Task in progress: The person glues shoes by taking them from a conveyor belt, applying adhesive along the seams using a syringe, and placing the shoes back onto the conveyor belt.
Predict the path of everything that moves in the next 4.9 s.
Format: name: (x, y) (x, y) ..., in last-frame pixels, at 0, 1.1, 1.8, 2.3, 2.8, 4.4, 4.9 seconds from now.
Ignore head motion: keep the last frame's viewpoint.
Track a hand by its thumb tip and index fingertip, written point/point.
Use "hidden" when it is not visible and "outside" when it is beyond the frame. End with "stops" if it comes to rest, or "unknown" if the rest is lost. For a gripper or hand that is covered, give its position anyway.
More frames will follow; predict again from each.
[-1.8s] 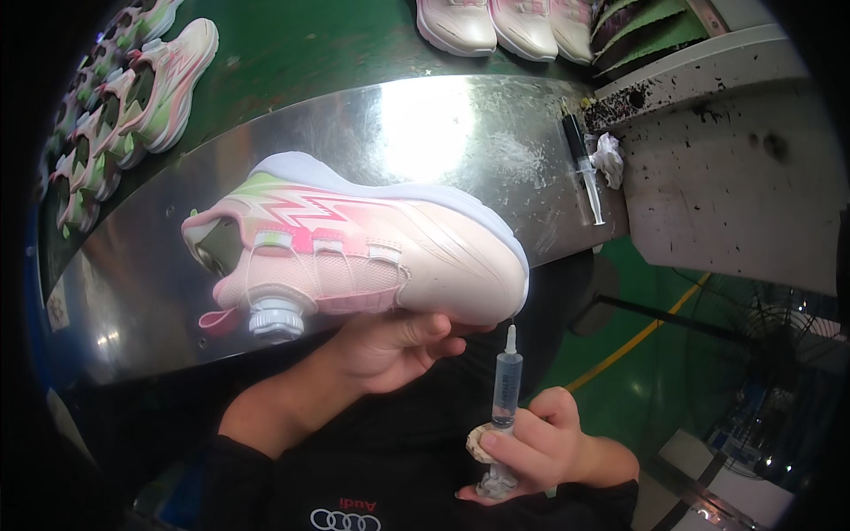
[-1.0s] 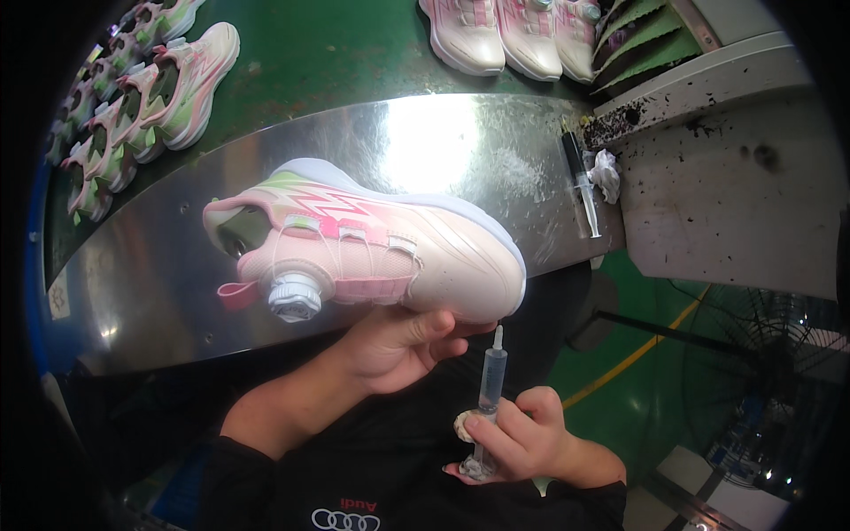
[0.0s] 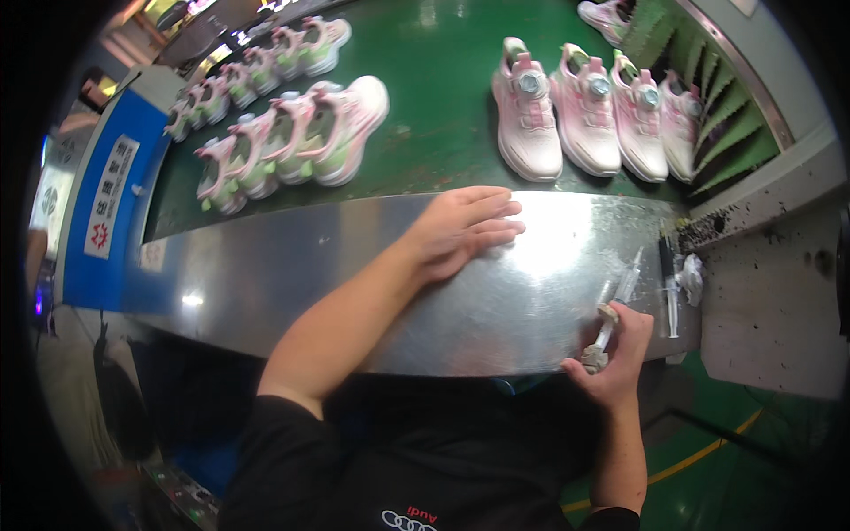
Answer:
clear glue syringe: (616, 305) (606, 306) (608, 344) (604, 355) (539, 370) (531, 369) (524, 397)
pink and white sneaker: (343, 129) (345, 200) (402, 248) (416, 298) (382, 326) (395, 299) (401, 289)
left hand: (501, 197)/(510, 195) (304, 248)/(278, 185) (389, 173)/(377, 195) (393, 243)/(403, 193) (404, 324)/(408, 236) (362, 257)/(388, 201) (349, 221)/(396, 196)
right hand: (562, 358)/(612, 305) (550, 354)/(601, 306) (586, 396)/(615, 315) (640, 477)/(614, 331) (720, 501)/(573, 386) (639, 476)/(555, 367) (615, 496)/(530, 398)

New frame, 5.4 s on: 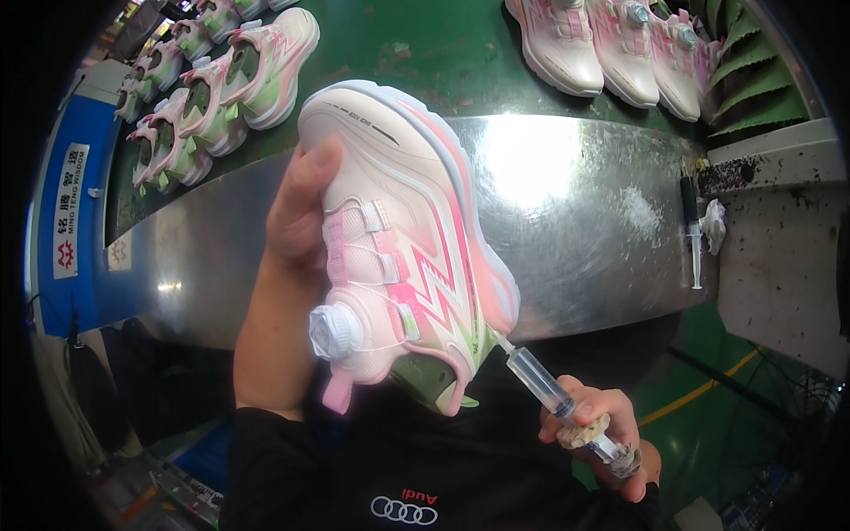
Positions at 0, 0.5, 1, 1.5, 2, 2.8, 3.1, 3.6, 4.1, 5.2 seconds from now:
clear glue syringe: (559, 402) (560, 401) (541, 385) (514, 378) (514, 394) (577, 485) (606, 496) (604, 482) (574, 461) (634, 360)
pink and white sneaker: (405, 246) (406, 247) (374, 264) (360, 288) (407, 323) (428, 330) (461, 333) (475, 320) (484, 307) (413, 326)
left hand: (325, 144)/(385, 121) (325, 130)/(393, 114) (271, 173)/(317, 170) (251, 297)/(269, 288) (333, 418)/(342, 350) (447, 434)/(483, 378) (503, 402)/(530, 348) (526, 383)/(550, 344) (534, 379)/(560, 349) (389, 435)/(421, 353)
right hand: (645, 501)/(570, 414) (628, 498)/(569, 410) (581, 491)/(544, 395) (535, 488)/(517, 386) (531, 508)/(516, 404) outside/(577, 504) outside/(602, 519) outside/(593, 519) (529, 521)/(549, 489) (561, 440)/(626, 375)

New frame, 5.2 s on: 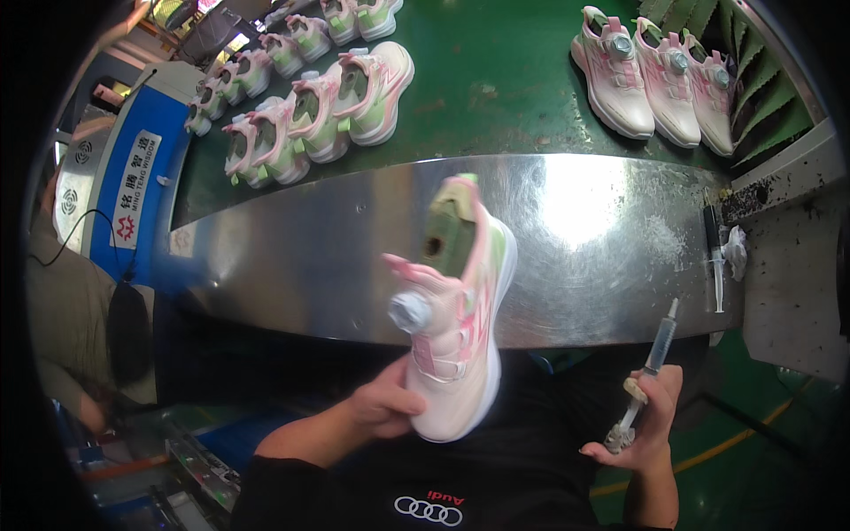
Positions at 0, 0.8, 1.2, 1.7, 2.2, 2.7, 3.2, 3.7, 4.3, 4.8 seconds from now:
clear glue syringe: (651, 369) (649, 317) (656, 313) (651, 314) (711, 287) (714, 296) (703, 328) (659, 335) (625, 337) (625, 340)
pink and white sneaker: (458, 312) (571, 73) stops
pink and white sneaker: (375, 93) (375, 93) (382, 87) (390, 175) (411, 231) (467, 227) (495, 243) (499, 291) (503, 306) (495, 298)
left hand: (421, 412)/(462, 352) (342, 154)/(307, 123) (379, 106)/(346, 78) (341, 228)/(312, 156) (352, 164)/(362, 152) (458, 134)/(458, 123) (442, 179)/(465, 148) (464, 285)/(476, 191) (468, 312)/(490, 212) (458, 298)/(479, 199)
right hand: (579, 447)/(641, 381) (616, 384)/(642, 318) (629, 381)/(648, 324) (626, 379)/(648, 309) (762, 319)/(726, 294) (761, 339)/(731, 298) (752, 427)/(717, 312) (795, 442)/(700, 333) (779, 448)/(655, 329) (773, 449)/(646, 332)

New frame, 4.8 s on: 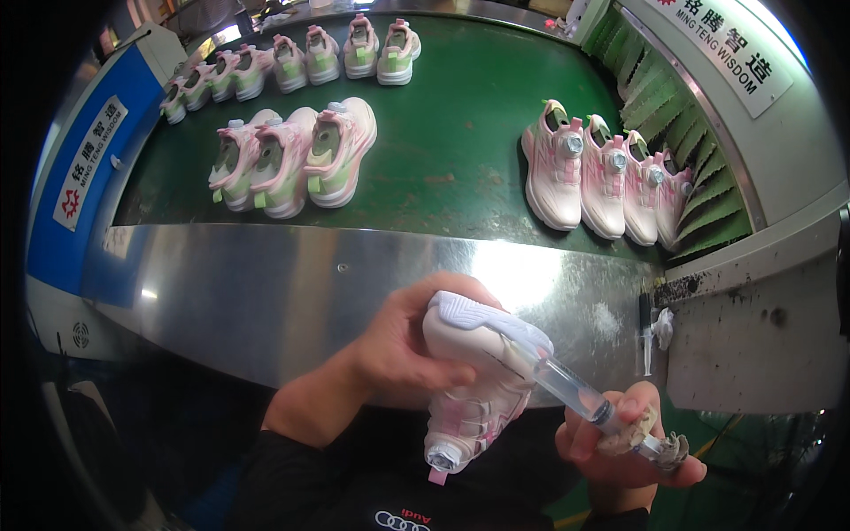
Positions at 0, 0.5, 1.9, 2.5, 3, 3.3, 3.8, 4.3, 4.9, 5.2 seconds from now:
clear glue syringe: (600, 413) (591, 401) (552, 442) (552, 442) (539, 426) (526, 420) (513, 435) (515, 454) (568, 510) (592, 519)
pink and white sneaker: (481, 378) (471, 359) (453, 325) (444, 329) (395, 333) (386, 340) (395, 379) (419, 388) (444, 391) (465, 387)
left hand: (468, 384)/(487, 299) (451, 341)/(469, 264) (412, 236)/(461, 237) (415, 225)/(453, 226) (336, 250)/(362, 255) (304, 311)/(321, 298) (337, 426)/(324, 364) (387, 472)/(392, 416) (459, 480)/(488, 443) (498, 461)/(518, 435)
right hand: (712, 466)/(621, 408) (686, 469)/(607, 401) (626, 509)/(563, 445) (615, 509)/(563, 442) (587, 501)/(542, 429) (559, 502)/(526, 418) (535, 517)/(512, 435) outside/(514, 455) outside/(567, 517) outside/(596, 529)

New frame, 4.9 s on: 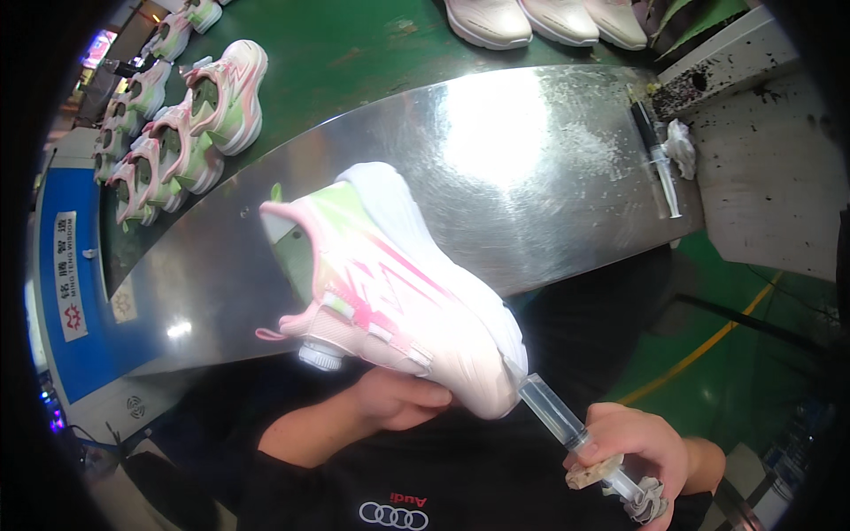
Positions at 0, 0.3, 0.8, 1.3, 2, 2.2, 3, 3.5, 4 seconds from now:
clear glue syringe: (578, 439) (616, 449) (599, 433) (575, 419) (563, 412) (561, 411) (624, 281) (579, 194) (580, 184)
pink and white sneaker: (396, 292) (421, 281) (435, 275) (438, 257) (438, 248) (438, 246) (352, 299) outside outside
pink and white sneaker: (230, 97) (230, 97) (230, 97) (230, 97) (230, 97) (230, 97) (230, 97) (230, 97) (248, 79)
left hand: (441, 402)/(476, 342) (483, 368)/(507, 326) (509, 335)/(530, 296) (517, 326)/(542, 295) (517, 326)/(547, 291) (516, 324)/(546, 289) (355, 411)/(400, 341) (374, 95)/(394, 96) (251, 124)/(208, 96)
right hand: outside/(574, 454) outside/(618, 470) outside/(590, 476) (538, 488)/(554, 447) (530, 460)/(540, 432) (530, 460)/(540, 432) (558, 379)/(614, 297) (523, 276)/(578, 188) (527, 272)/(581, 184)

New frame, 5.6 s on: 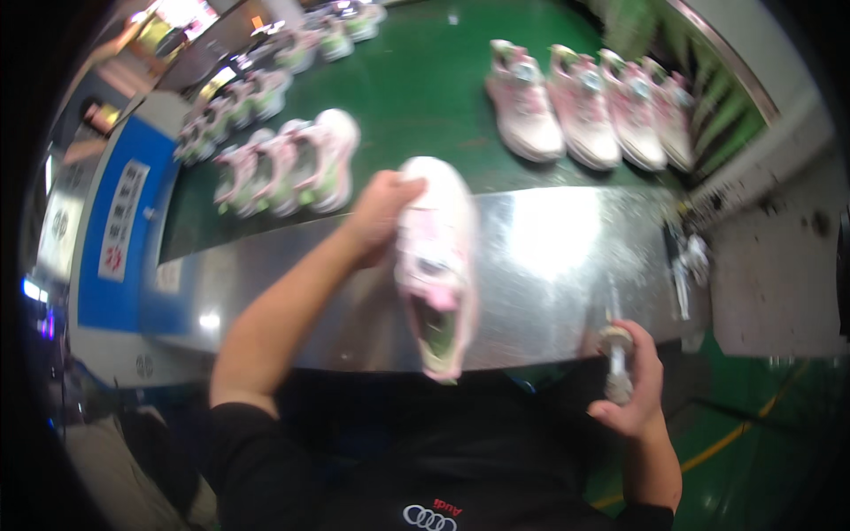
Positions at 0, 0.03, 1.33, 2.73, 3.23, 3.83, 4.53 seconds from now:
clear glue syringe: (615, 332) (619, 336) (572, 366) (567, 378) (571, 405) (558, 389) (532, 391)
pink and white sneaker: (437, 265) (448, 267) (450, 328) (446, 277) (455, 274) (443, 293) (429, 334)
left hand: (417, 180)/(424, 192) (429, 182)/(436, 191) (448, 346)/(465, 259) (397, 236)/(436, 205) (386, 207)/(438, 200) (362, 222)/(395, 224) (354, 364)/(359, 334)
right hand: (584, 414)/(618, 321) (589, 418)/(621, 321) (723, 457)/(597, 364) (640, 478)/(576, 373) (631, 496)/(584, 410) (601, 483)/(561, 391) (554, 490)/(532, 392)

